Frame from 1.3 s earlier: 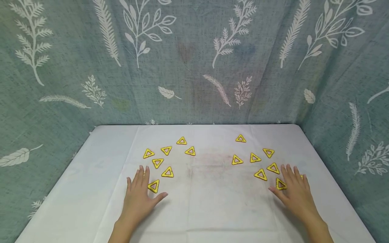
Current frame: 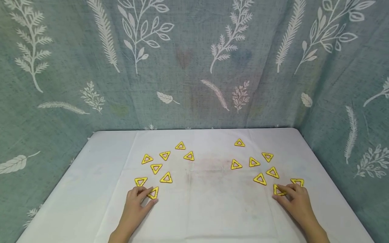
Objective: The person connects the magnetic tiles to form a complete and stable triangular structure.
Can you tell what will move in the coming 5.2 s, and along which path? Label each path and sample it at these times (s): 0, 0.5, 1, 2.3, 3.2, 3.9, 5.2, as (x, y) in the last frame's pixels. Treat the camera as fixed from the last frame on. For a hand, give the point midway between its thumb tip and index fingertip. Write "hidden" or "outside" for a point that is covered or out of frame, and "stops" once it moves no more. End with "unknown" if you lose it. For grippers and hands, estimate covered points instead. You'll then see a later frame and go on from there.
yellow and red triangular magnetic tile: (154, 193) (157, 197) (159, 200) (174, 202) (185, 202) (195, 201) (205, 195)
yellow and red triangular magnetic tile: (278, 190) (274, 195) (266, 199) (248, 202) (236, 201) (225, 198) (214, 195)
left hand: (149, 194) (151, 199) (153, 201) (167, 204) (179, 203) (188, 201) (199, 196)
right hand: (267, 191) (262, 195) (254, 199) (236, 203) (225, 202) (214, 200) (204, 197)

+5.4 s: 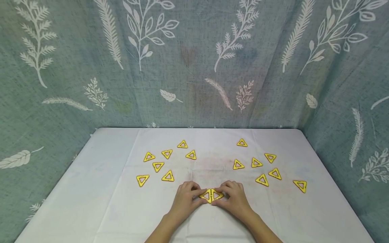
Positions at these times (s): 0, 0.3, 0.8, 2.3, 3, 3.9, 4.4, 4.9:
yellow and red triangular magnetic tile: (263, 180) (263, 180) (263, 180) (262, 180) (258, 181) (242, 184) (235, 185) (227, 191)
right hand: (206, 197) (208, 195) (217, 190) (254, 179) (250, 180) (233, 183) (227, 184) (218, 190)

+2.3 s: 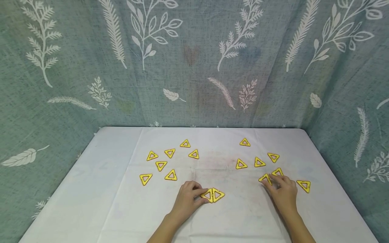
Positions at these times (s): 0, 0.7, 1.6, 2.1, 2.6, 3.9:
yellow and red triangular magnetic tile: (266, 180) (261, 180) (244, 183) (238, 185) (230, 191) (227, 197)
right hand: (257, 178) (253, 179) (236, 183) (229, 184) (221, 189) (218, 196)

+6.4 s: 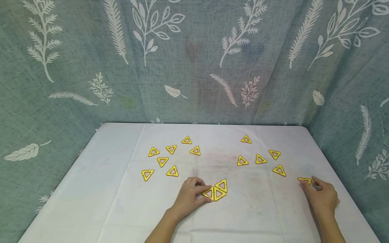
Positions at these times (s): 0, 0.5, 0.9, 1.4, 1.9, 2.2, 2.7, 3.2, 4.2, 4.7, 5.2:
yellow and red triangular magnetic tile: (305, 182) (304, 182) (297, 185) (285, 188) (277, 189) (271, 188) (256, 189) (241, 188) (228, 194) stops
right hand: (301, 179) (299, 181) (292, 184) (279, 187) (269, 186) (263, 186) (248, 186) (232, 187) (219, 192) stops

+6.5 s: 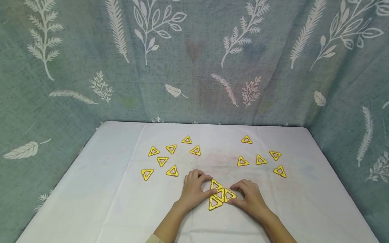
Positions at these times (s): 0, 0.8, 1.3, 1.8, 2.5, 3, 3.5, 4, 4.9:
yellow and red triangular magnetic tile: (214, 203) (215, 201) (215, 202) (216, 202) (217, 202) (216, 201) (221, 199) (226, 195) (224, 194)
yellow and red triangular magnetic tile: (216, 185) (216, 185) (216, 186) (217, 188) (216, 190) (214, 190) (214, 189) (216, 192) (218, 194)
yellow and red triangular magnetic tile: (229, 196) (228, 192) (226, 190) (222, 189) (222, 191) (220, 189) (218, 187) stops
left hand: (207, 184) (206, 188) (207, 190) (208, 190) (208, 188) (208, 182) (209, 186) (209, 191) (209, 193)
right hand: (221, 195) (224, 193) (218, 194) (215, 190) (210, 196) (210, 199) (215, 196) (219, 194) (218, 192)

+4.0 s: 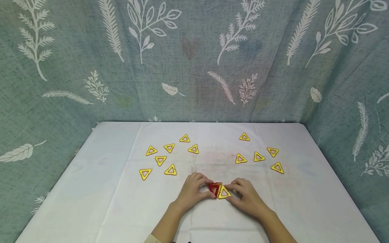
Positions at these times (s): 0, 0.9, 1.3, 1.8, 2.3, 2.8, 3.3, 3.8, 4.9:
yellow and red triangular magnetic tile: (224, 193) (222, 192) (222, 192) (221, 189) (220, 184) (218, 178) (217, 170) (218, 161) (217, 144)
yellow and red triangular magnetic tile: (216, 192) (217, 193) (218, 193) (217, 192) (217, 188) (215, 181) (214, 173) (215, 163) (215, 147)
yellow and red triangular magnetic tile: (214, 190) (216, 192) (217, 192) (216, 190) (216, 185) (215, 179) (214, 171) (214, 161) (214, 145)
yellow and red triangular magnetic tile: (215, 184) (215, 186) (215, 186) (214, 186) (214, 183) (212, 177) (211, 169) (212, 159) (212, 143)
left hand: (207, 189) (208, 191) (209, 190) (208, 190) (207, 186) (204, 181) (203, 172) (204, 163) (203, 150)
right hand: (217, 193) (216, 190) (214, 189) (213, 191) (214, 188) (213, 183) (211, 174) (212, 166) (211, 148)

